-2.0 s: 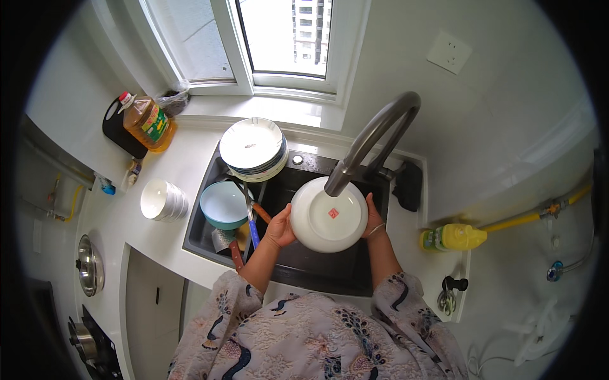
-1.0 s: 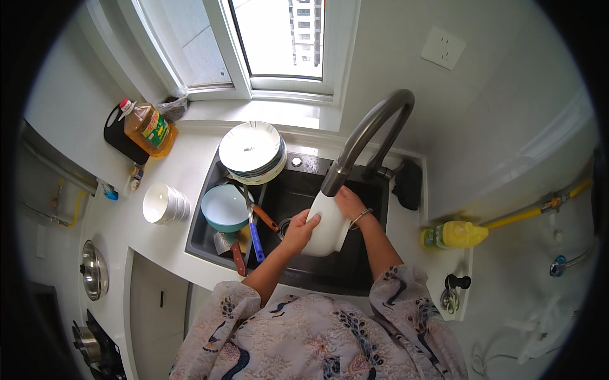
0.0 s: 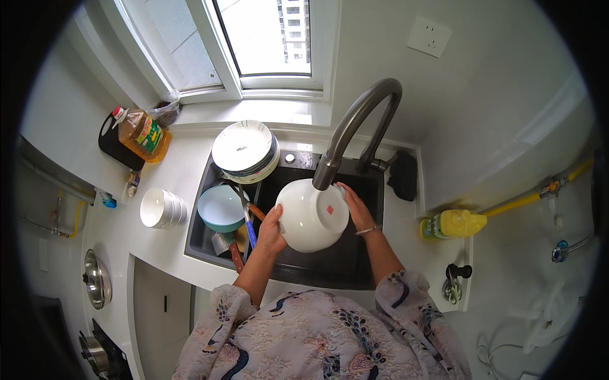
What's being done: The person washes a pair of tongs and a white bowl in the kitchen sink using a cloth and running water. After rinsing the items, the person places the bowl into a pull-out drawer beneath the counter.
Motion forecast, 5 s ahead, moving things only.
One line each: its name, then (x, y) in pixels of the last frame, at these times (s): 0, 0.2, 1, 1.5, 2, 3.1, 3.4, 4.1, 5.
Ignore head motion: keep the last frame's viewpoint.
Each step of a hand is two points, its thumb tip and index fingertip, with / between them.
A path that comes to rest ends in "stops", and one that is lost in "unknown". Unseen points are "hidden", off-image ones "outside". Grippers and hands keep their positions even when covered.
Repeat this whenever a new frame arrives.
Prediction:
large white bowl: (311, 216) (315, 226) (314, 214) (310, 215) (309, 214) (316, 226) (320, 226) (337, 207) (335, 221)
grey dishcloth: (341, 191) (307, 194) (355, 205) (325, 203) (332, 198) (322, 198) (336, 202) (365, 210) (377, 207)
left hand: (281, 204)/(293, 200) (303, 214)/(309, 211) (281, 203)/(295, 198) (282, 202)/(294, 199) (285, 200)/(296, 197) (305, 217)/(311, 216) (296, 221)/(305, 216) (302, 200)/(311, 199) (298, 200)/(314, 203)
right hand: (344, 192)/(338, 183) (311, 203)/(306, 191) (349, 213)/(356, 198) (326, 211)/(325, 199) (332, 203)/(332, 193) (323, 202)/(317, 193) (331, 185)/(323, 191) (352, 201)/(345, 195) (369, 209)/(355, 205)

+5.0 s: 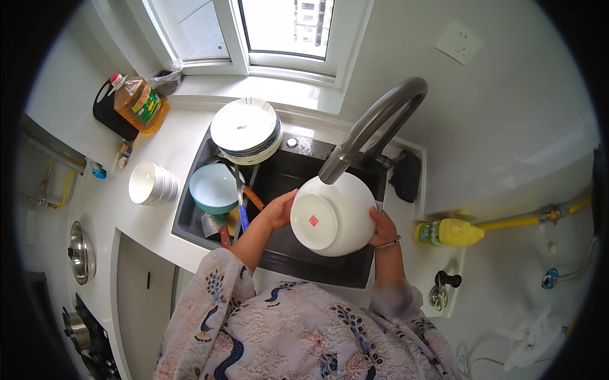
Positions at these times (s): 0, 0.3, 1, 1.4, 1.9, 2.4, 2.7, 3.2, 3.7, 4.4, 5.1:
large white bowl: (333, 215) (320, 218) (315, 219) (308, 206) (314, 205) (321, 225) (320, 216) (308, 203) (321, 230) (325, 206) (345, 200)
grey dishcloth: (379, 206) (365, 202) (314, 185) (309, 197) (356, 199) (303, 206) (317, 211) (337, 219) (309, 190) (337, 200) (363, 210)
left hand: (296, 188)/(313, 192) (278, 204)/(292, 201) (311, 213)/(316, 207) (303, 200)/(306, 195) (281, 198)/(294, 192) (311, 223)/(315, 217) (297, 211)/(304, 207) (284, 192)/(295, 189) (308, 221)/(314, 217) (293, 186)/(308, 187) (330, 183)/(333, 181)
right hand: (371, 207)/(356, 200) (365, 202)/(346, 200) (310, 189)/(312, 173) (307, 210)/(308, 194) (353, 207)/(353, 194) (304, 203)/(302, 189) (332, 173)/(327, 171) (330, 222)/(341, 205) (306, 198)/(306, 185) (363, 196)/(346, 189) (344, 202)/(344, 197)

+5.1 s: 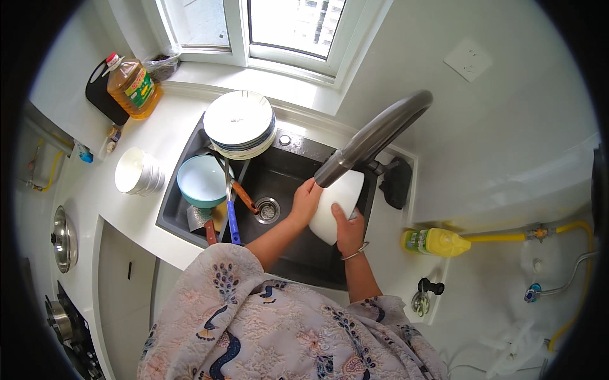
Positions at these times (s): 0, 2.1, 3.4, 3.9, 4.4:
large white bowl: (336, 203) (312, 182) (313, 179) (308, 176) (304, 176)
grey dishcloth: (354, 215) (348, 223) (342, 203) (344, 189) (339, 187)
left hand: (322, 185)/(325, 183) (297, 178)/(301, 175) stops
right hand: (336, 205)/(336, 201) (356, 213)/(352, 211) (340, 203)/(343, 192) (330, 195)/(347, 174) (326, 196)/(343, 173)

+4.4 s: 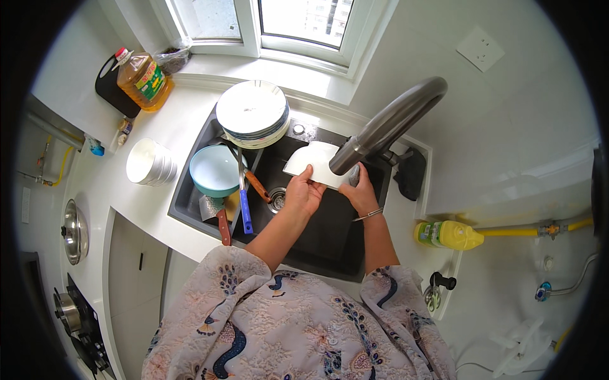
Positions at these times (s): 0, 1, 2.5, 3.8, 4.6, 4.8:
large white bowl: (317, 165) (322, 164) (328, 193) (319, 212) (328, 189) (334, 183)
grey dishcloth: (353, 177) (361, 169) hidden (337, 187) hidden hidden
left hand: (307, 164)/(313, 161) (305, 160)/(311, 156) (289, 179)/(304, 178) (306, 200)/(311, 204) (289, 181)/(302, 178) (296, 174)/(311, 171)
right hand: (339, 185)/(357, 163) (355, 176)/(361, 159) (371, 181)/(352, 179) (333, 192)/(334, 180) (372, 192)/(352, 182) (371, 183)/(356, 173)

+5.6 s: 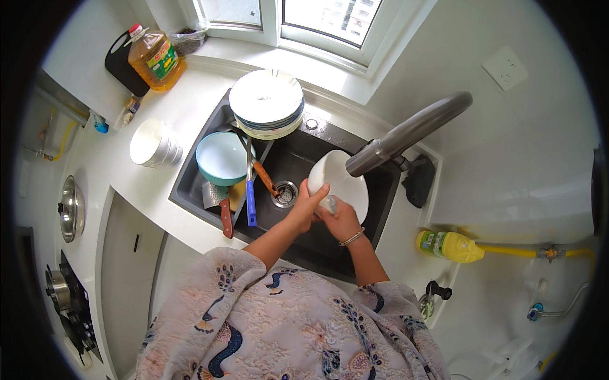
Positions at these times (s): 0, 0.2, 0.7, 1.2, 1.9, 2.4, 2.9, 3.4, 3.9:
large white bowl: (339, 185) (339, 183) (334, 188) (332, 199) (348, 186) (344, 195) (342, 192) (332, 198) (325, 181)
grey dishcloth: (328, 204) (310, 209) (314, 220) (366, 183) (387, 203) (389, 204) (377, 222) (370, 224) (363, 210)
left hand: (325, 183)/(315, 179) (309, 181)/(318, 181) (303, 182)/(311, 183) (300, 189)/(311, 188) (324, 179)/(318, 162) (320, 210)/(317, 199) (322, 220)/(321, 206) (311, 227)/(317, 224) (304, 212)/(307, 207)
right hand: (322, 208)/(325, 200) (317, 220)/(319, 212) (320, 226)/(320, 221) (361, 190)/(369, 176) (370, 201)/(369, 191) (372, 207)/(373, 194) (358, 217)/(360, 205) (351, 220)/(358, 207) (348, 205)/(352, 194)

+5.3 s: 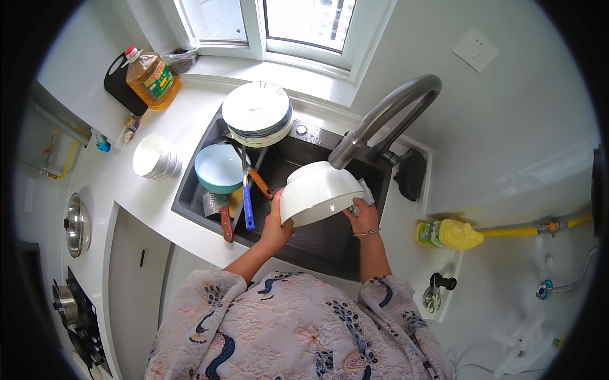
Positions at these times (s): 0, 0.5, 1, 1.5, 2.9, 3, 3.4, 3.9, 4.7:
large white bowl: (320, 193) (315, 190) (310, 176) (298, 179) (312, 208) (312, 209) (312, 209) (297, 199) (294, 202)
grey dishcloth: (364, 194) (373, 188) (398, 158) (357, 199) (358, 197) (359, 198) (359, 200) (351, 190) (358, 166)
left hand: (290, 219)/(281, 188) (299, 220)/(302, 216) (296, 209)/(300, 206) (284, 212)/(287, 205) (280, 221)/(268, 194) (281, 221)/(268, 194) (282, 221)/(269, 195) (270, 226)/(260, 203) (267, 232)/(259, 208)
right hand: (355, 198)/(357, 187) (380, 182)/(378, 180) (393, 156)/(400, 148) (352, 194)/(354, 189) (350, 188)/(347, 201) (351, 188)/(347, 201) (352, 188)/(348, 202) (355, 189)/(351, 184) (362, 163)/(362, 161)

